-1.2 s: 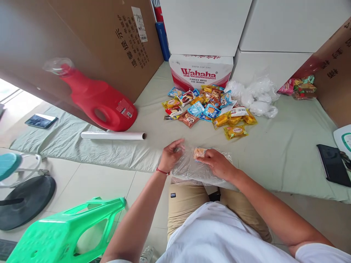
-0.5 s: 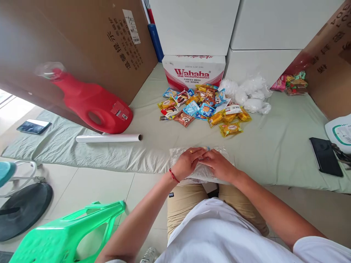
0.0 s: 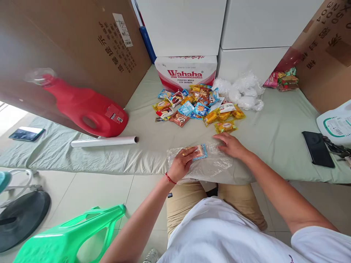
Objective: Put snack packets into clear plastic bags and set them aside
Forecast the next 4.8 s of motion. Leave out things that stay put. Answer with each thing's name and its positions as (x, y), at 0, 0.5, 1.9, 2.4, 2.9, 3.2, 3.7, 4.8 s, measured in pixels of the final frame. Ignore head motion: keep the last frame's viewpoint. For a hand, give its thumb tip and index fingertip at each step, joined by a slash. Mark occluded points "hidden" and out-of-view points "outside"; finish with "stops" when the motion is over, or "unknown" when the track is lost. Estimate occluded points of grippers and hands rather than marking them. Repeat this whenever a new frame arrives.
clear plastic wrap sheet: (202, 163) (202, 160) (201, 158) (202, 156) (203, 156) (203, 156) (204, 155) (195, 159)
left hand: (191, 158)/(201, 153) (190, 158)/(200, 152) (190, 160)/(200, 151) (190, 160)/(200, 151) (191, 160)/(200, 151) (190, 160)/(200, 151) (190, 159)/(202, 151) (180, 162)/(178, 152)
right hand: (218, 145)/(214, 139) (226, 142)/(222, 137) (223, 131)/(223, 138) (228, 139)/(229, 135) (215, 130)/(216, 133) (226, 131)/(229, 129) (208, 176)/(204, 172) (195, 145)/(195, 147)

